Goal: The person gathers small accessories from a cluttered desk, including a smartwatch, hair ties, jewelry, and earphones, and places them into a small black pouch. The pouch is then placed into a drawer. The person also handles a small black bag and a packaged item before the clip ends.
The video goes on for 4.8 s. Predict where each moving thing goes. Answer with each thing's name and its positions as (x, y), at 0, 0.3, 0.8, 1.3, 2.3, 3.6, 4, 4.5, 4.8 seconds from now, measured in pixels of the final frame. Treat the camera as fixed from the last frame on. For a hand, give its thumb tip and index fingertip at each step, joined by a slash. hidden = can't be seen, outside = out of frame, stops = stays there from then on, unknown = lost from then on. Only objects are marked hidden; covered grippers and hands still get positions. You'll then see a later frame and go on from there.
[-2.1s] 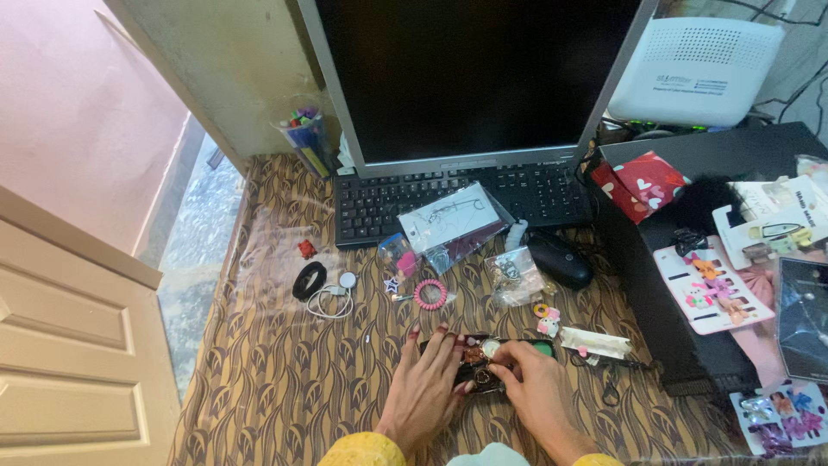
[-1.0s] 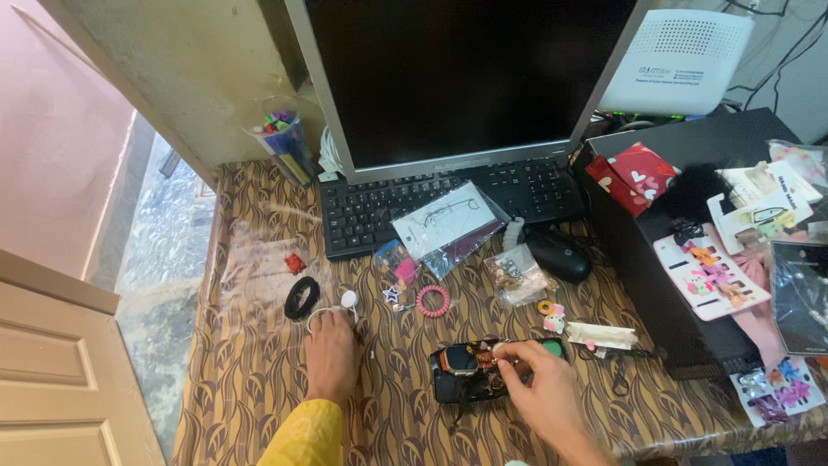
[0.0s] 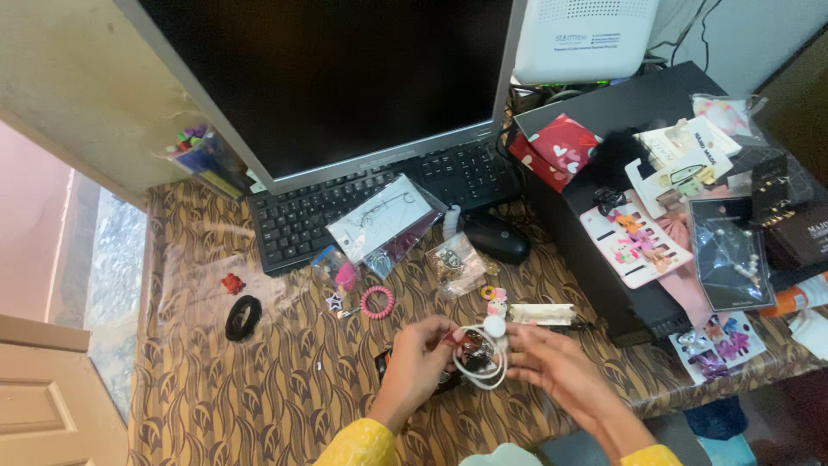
coiled white watch charging cable: (481, 353) (471, 358) (479, 342) (451, 360) stops
star-shaped hair clip: (334, 302) (334, 302) (334, 302) (334, 302) (334, 302) (337, 326) (344, 335) (355, 339) (358, 335)
left hand: (456, 336)/(459, 340) (449, 345)/(458, 334) (472, 363)/(463, 315) (412, 344)/(412, 306) (450, 396)/(441, 332) (340, 331)/(338, 316) (341, 340)/(335, 336) (344, 351)/(339, 331) (357, 347)/(350, 338)
right hand: (524, 332)/(503, 330) (489, 345)/(484, 322) (483, 342)/(479, 321) (471, 358)/(472, 340) (467, 363)/(475, 343) (491, 345)/(489, 336) (509, 339)/(506, 331) (518, 340)/(515, 332) (520, 341)/(518, 333)

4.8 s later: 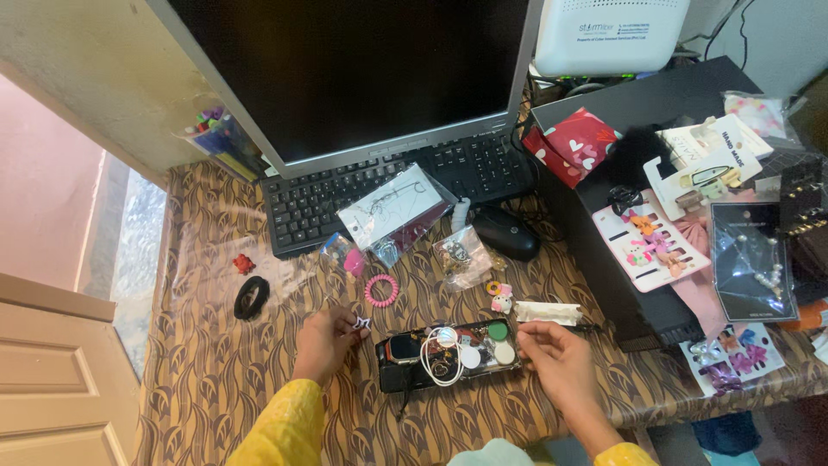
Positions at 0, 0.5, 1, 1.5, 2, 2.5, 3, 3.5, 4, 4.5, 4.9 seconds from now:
star-shaped hair clip: (361, 324) (457, 326) (487, 338) stops
black hair tie: (251, 298) (251, 298) (251, 298) (251, 298) (251, 298) (283, 310) stops
small red hair claw clip: (243, 264) (243, 264) (243, 264) (243, 264) (243, 264) (243, 264) (247, 279) (374, 322) (495, 338) (489, 355) (488, 362)
left hand: (358, 335)/(351, 326) (455, 327)/(452, 328) (483, 321)/(488, 315) (489, 348)/(503, 341) (361, 295)/(357, 280) (274, 311)/(269, 306) (250, 285)/(252, 269) (357, 332)/(371, 313) (450, 361)/(450, 341) (439, 394)/(437, 361) (446, 391)/(437, 324)
right hand: (521, 339)/(519, 331) (527, 337)/(525, 329) (536, 348)/(534, 339) (542, 346)/(538, 339) (523, 339)/(522, 334) (500, 340)/(500, 335) (507, 361)/(508, 353) (477, 352)/(477, 338) (492, 348)/(488, 339) (493, 361)/(495, 347) (499, 354)/(503, 347)

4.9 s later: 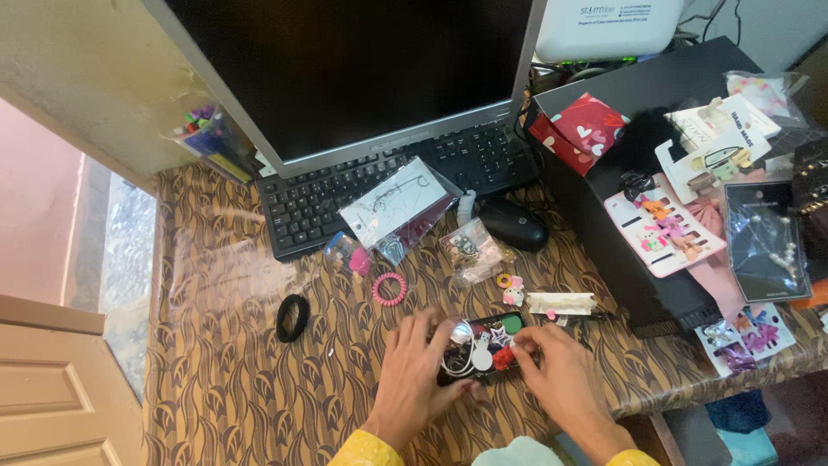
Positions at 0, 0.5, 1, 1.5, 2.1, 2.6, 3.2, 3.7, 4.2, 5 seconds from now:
small black open accessory case: (463, 351) (463, 351) (469, 348) (501, 372) (690, 458) (725, 461) outside outside outside (771, 462)
coiled white watch charging cable: (459, 349) (459, 349) (456, 347) (495, 368) (688, 456) (727, 460) outside outside outside (778, 465)
star-shaped hair clip: (499, 337) (499, 337) (496, 335) (534, 361) (725, 454) (763, 452) (787, 463) (775, 446) (774, 447) (771, 439)
small red hair claw clip: (505, 357) (504, 350) (508, 354) (545, 383) outside outside outside outside (827, 454) (822, 443)
left hand: (467, 391)/(454, 322) (474, 384)/(460, 319) (455, 383)/(444, 314) (483, 407)/(481, 330) outside/(691, 410) outside/(742, 435) outside/(777, 460) outside/(801, 464) outside/(784, 464) outside/(779, 456)
right hand: (517, 349)/(520, 342) (499, 357)/(508, 345) (546, 340)/(561, 321) (585, 358)/(565, 351) outside outside/(808, 459) outside outside outside/(813, 439) outside/(812, 424)

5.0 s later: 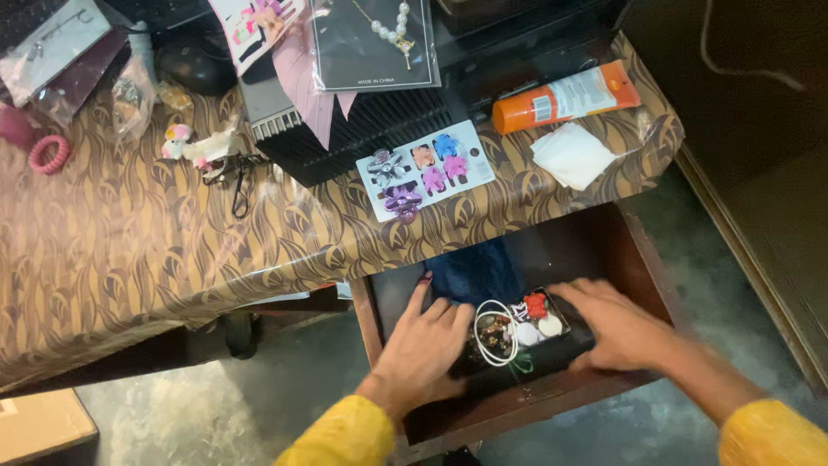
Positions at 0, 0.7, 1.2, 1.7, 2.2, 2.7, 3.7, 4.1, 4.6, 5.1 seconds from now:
small black open accessory case: (495, 331) (473, 329) (454, 332) (467, 338) (468, 335) (458, 340) (468, 361) (468, 361) hidden hidden
coiled white watch charging cable: (497, 333) (480, 326) (466, 326) (475, 337) (473, 332) (468, 330) (469, 356) hidden hidden hidden
star-shaped hair clip: (520, 311) (508, 310) (490, 301) (500, 311) (497, 307) hidden hidden hidden hidden hidden
small red hair claw clip: (536, 304) (524, 310) (504, 309) (521, 326) (516, 321) hidden hidden hidden hidden hidden
left hand: (466, 377)/(464, 317) (387, 334)/(398, 332) (419, 382)/(409, 320) (382, 383)/(414, 322) (411, 403)/(423, 393) (444, 362)/(433, 360) (448, 372)/(442, 310) (366, 402)/(317, 327) (208, 377)/(126, 294) (159, 328)/(124, 257)
right hand: (582, 363)/(552, 289) (493, 352)/(513, 294) (485, 340)/(486, 284) (532, 313)/(531, 288) (505, 366)/(527, 351) (459, 333)/(475, 300) (488, 344)/(498, 290) (399, 369)/(429, 300) (280, 344)/(280, 272) (183, 288)/(191, 230)

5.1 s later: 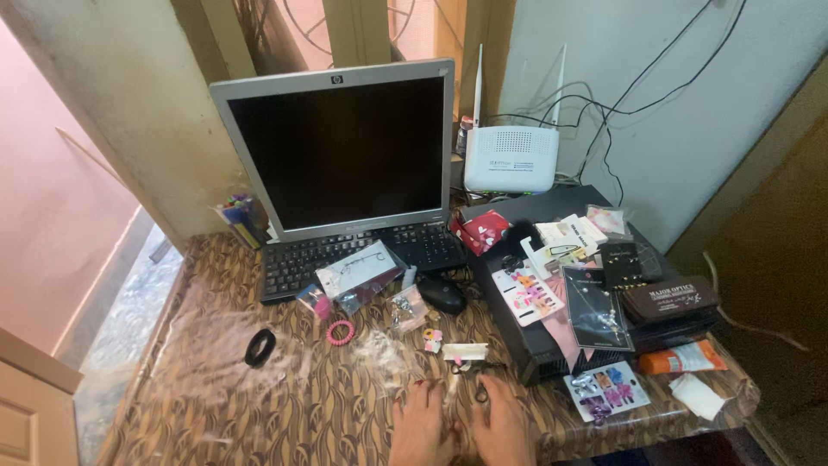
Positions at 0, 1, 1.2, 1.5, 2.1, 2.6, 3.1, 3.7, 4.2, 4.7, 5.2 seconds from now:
red heart-print pouch: (481, 232) (481, 232) (481, 232) (481, 232) (463, 220) (447, 242) (430, 288) (396, 291) stops
black quilted bag with strap and pom-pom: (643, 261) (643, 261) (643, 261) (643, 261) (643, 261) (643, 261) (623, 263) (546, 197) (527, 164) (461, 216) (438, 234)
left hand: (454, 431)/(438, 381) (558, 297)/(556, 291) (551, 295)/(549, 290) (505, 285)/(503, 278) (466, 231)/(456, 228) (428, 241)/(431, 229) (419, 293)/(422, 273) (545, 277)/(515, 242) (461, 184)/(437, 179) (452, 180)/(454, 177) (429, 202)/(434, 198)
right hand: (477, 407)/(484, 372) (555, 311)/(552, 300) (548, 307)/(545, 299) (511, 307)/(507, 292) (516, 328)/(522, 317) (575, 278)/(573, 270) (616, 262)/(651, 261) (567, 195)/(579, 188) (561, 170)/(567, 158) (467, 229)/(476, 204) (431, 229)/(438, 216)

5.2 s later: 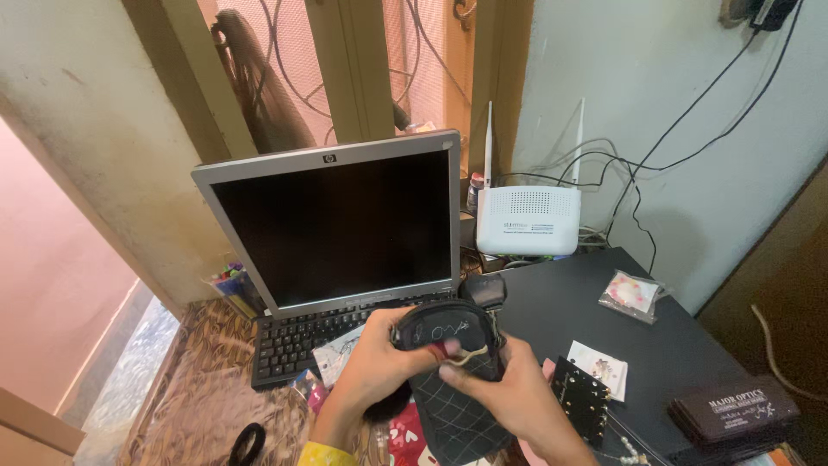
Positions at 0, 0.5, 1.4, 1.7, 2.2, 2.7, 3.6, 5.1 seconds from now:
black quilted bag with strap and pom-pom: (455, 382) (450, 274) (486, 269) (472, 290) (450, 330) (461, 286) (466, 372) outside
left hand: (443, 342)/(449, 329) (373, 257)/(432, 265) (423, 363)/(395, 276) (453, 351)/(442, 294) (413, 354)/(402, 323) (446, 376)/(458, 350) (400, 264)/(457, 271) outside/(309, 465)
right hand: (446, 370)/(454, 341) (468, 246)/(470, 239) (502, 238)/(507, 224) (487, 278)/(479, 262) (490, 312)/(492, 273) (497, 287)/(503, 265) (515, 357)/(512, 319) outside

